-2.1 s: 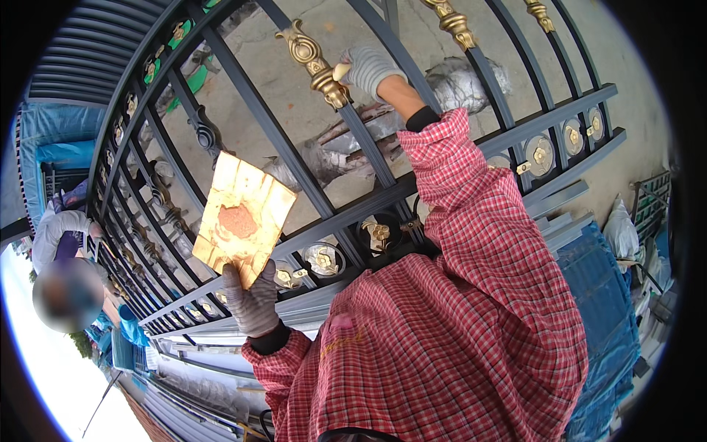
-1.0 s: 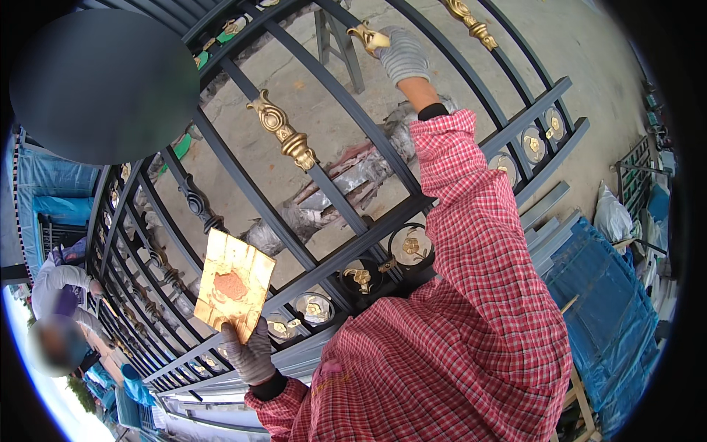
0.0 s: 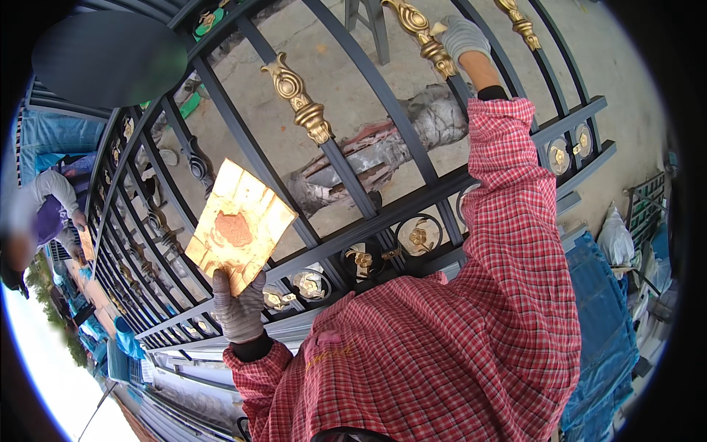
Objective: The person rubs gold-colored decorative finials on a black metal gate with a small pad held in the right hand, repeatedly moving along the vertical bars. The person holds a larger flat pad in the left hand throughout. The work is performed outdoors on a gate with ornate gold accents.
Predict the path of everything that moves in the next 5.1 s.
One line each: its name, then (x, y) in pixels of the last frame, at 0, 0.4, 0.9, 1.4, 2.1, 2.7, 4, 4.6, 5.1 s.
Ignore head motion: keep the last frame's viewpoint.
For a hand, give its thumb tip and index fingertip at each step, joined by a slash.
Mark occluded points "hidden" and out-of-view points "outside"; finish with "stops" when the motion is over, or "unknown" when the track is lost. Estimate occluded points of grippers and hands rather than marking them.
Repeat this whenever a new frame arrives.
gold-stained cardboard palette: (237, 227) (240, 239) (242, 263) (236, 274) (227, 311) (231, 311) (223, 326) (202, 298) (205, 291)
small paint-stained sponge: (439, 30) (277, 69) (297, 58) (296, 100) (313, 91) (321, 107) (230, 329) (224, 234) (229, 173)
left hand: (221, 277)/(225, 249) (226, 289)/(232, 264) (230, 311)/(235, 283) (226, 320)/(231, 293) (227, 345)/(229, 323) (231, 344)/(232, 324) (227, 347)/(229, 326) (206, 327)/(207, 307) (206, 321)/(208, 302)
right hand: (439, 34)/(441, 26) (278, 80)/(284, 65) (292, 63)/(301, 54) (299, 102)/(304, 86) (317, 95)/(319, 82) (322, 105)/(322, 91) (238, 331)/(224, 324) (231, 240)/(220, 226) (232, 176)/(227, 161)

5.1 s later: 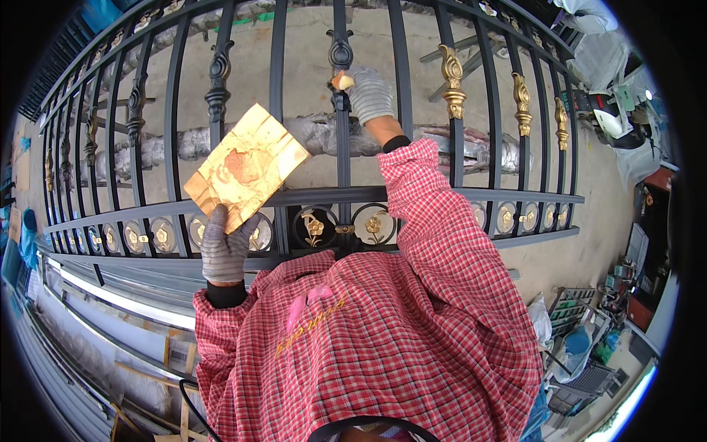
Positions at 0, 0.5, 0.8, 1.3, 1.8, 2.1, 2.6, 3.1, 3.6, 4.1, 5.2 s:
gold-stained cardboard palette: (245, 167) (227, 154) (225, 148) (224, 151) (228, 143) (225, 144) (225, 141) (228, 137) (232, 136) (231, 138) (221, 146)
small paint-stained sponge: (344, 82) (377, 71) (354, 74) (378, 53) (356, 37) (360, 44) (366, 42) (368, 40) (368, 41) (363, 61) (347, 70)
left hand: (220, 209)/(227, 190) (202, 192)/(211, 179) (196, 184)/(209, 173) (194, 184)/(211, 176) (197, 176)/(215, 170) (193, 175)/(211, 169) (193, 170)/(210, 165) (196, 165)/(211, 158) (198, 163)/(212, 157) (199, 165)/(213, 159) (191, 177)/(205, 168)
right hand: (345, 86)/(351, 72) (376, 79)/(379, 73) (361, 74)/(367, 66) (372, 57)/(375, 53) (357, 41)/(360, 33) (360, 47)/(365, 40) (358, 45)/(371, 38) (361, 46)/(376, 38) (364, 43)/(376, 39) (357, 67)/(370, 59) (352, 71)/(353, 62)

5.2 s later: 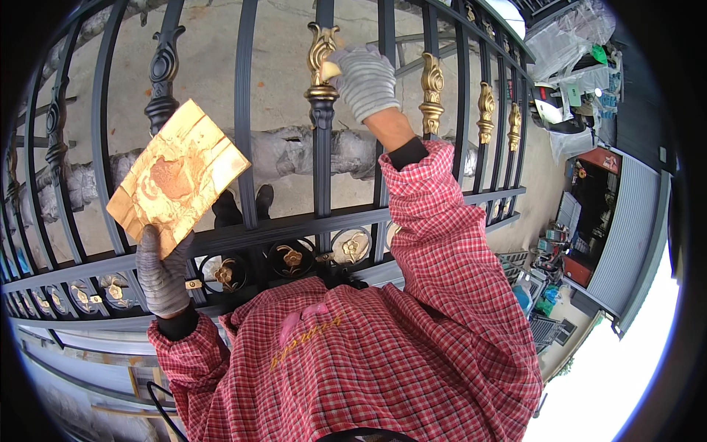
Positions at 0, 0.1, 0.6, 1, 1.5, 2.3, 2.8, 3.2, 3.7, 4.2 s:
gold-stained cardboard palette: (177, 177) (184, 172) (192, 191) (181, 211) (180, 219) (188, 196) (206, 183) (205, 184) (202, 186) (210, 181)
small paint-stained sponge: (329, 71) (315, 73) (302, 90) (300, 97) (311, 104) (334, 105) (332, 97) (330, 91) (337, 68) (334, 57)
left hand: (148, 232)/(157, 205) (153, 231)/(160, 201) (160, 255)/(166, 220) (160, 275)/(160, 237) (160, 283)/(157, 243) (164, 260)/(160, 224) (180, 245)/(173, 209) (179, 243)/(172, 210) (184, 247)/(172, 214) (189, 240)/(180, 208)
right hand: (335, 72)/(338, 62) (330, 67)/(333, 57) (320, 86)/(324, 79) (312, 93)/(321, 84) (318, 100)/(323, 93) (338, 109)/(341, 98) (309, 91)/(308, 82) (332, 94)/(341, 83) (335, 76)/(343, 65) (327, 58)/(335, 55)

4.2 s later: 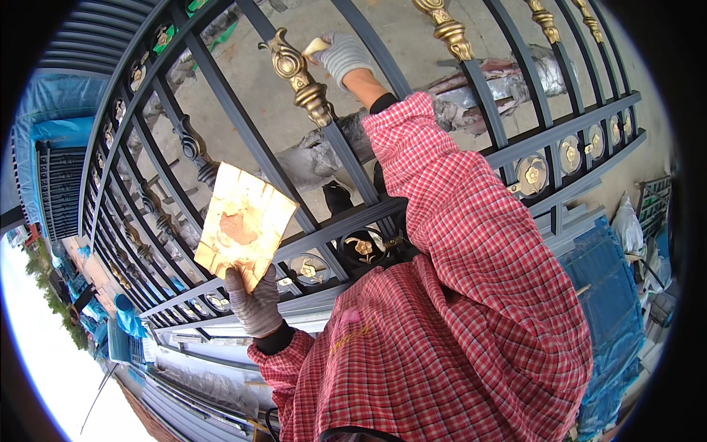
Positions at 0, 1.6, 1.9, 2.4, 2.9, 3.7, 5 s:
small paint-stained sponge: (315, 48) (282, 38) (312, 29) (338, 73) (306, 101) (353, 90) (337, 72)
left hand: (230, 277)/(233, 251) (221, 263)/(231, 240) (216, 266)/(227, 243) (210, 266)/(220, 242) (212, 264)/(222, 239) (215, 269)/(224, 244) (219, 277)/(226, 253)
right hand: (307, 55)/(317, 44) (282, 46)/(299, 28) (308, 36)/(321, 14) (340, 79)/(343, 62) (321, 86)/(325, 80) (353, 97)/(355, 79) (337, 78)/(343, 62)

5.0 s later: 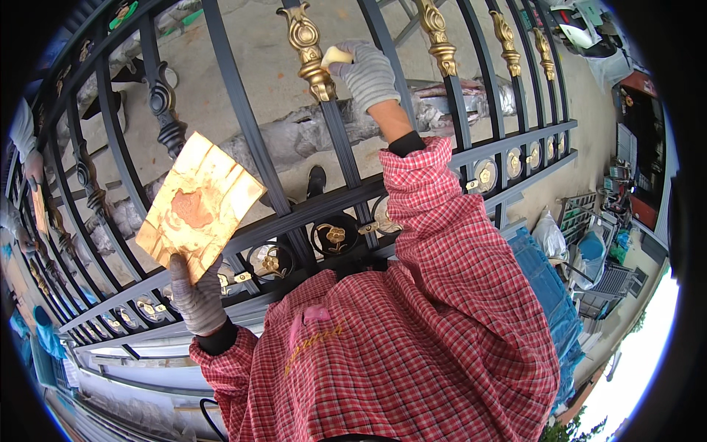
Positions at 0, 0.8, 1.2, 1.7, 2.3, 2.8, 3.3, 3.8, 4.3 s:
gold-stained cardboard palette: (199, 206) (182, 210) (178, 209) (178, 209) (175, 213) (176, 211) (177, 208) (186, 199) (189, 202)
small paint-stained sponge: (336, 57) (305, 20) (290, 27) (329, 15) (333, 17) (347, 0) outside (342, 16) (342, 56)
left hand: (175, 262)/(179, 235) (153, 263)/(166, 238) stops
right hand: (335, 62)/(344, 50) (315, 27)/(307, 10) (298, 26)/(299, 19) (318, 26)/(340, 10) (321, 22)/(346, 14) outside/(345, 2) outside (332, 26)/(343, 13) (339, 51)/(347, 39)

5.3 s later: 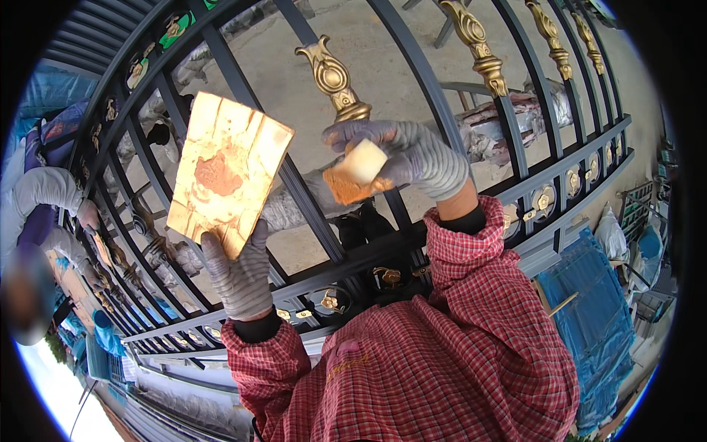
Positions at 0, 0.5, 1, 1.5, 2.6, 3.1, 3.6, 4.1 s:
gold-stained cardboard palette: (226, 172) (438, 65) (488, 90) (480, 93) (396, 106) (229, 179) (236, 190) (240, 222)
small paint-stained sponge: (357, 171) (436, 111) (490, 130) (486, 131) (395, 160) (379, 100) (356, 91) (375, 126)
left hand: (207, 242)/(216, 206) (317, 122)/(326, 114) (290, 53)/(280, 59) (290, 50)/(277, 60) (347, 171)/(352, 150) (233, 246)/(230, 214) (255, 264)/(232, 228) (256, 290)/(238, 255)
right hand: (371, 177)/(338, 137) (451, 126)/(439, 103) (498, 143)/(496, 120) (496, 144)/(486, 123) (411, 170)/(399, 147) (378, 111)/(384, 91) (357, 98)/(360, 82) (375, 133)/(376, 116)

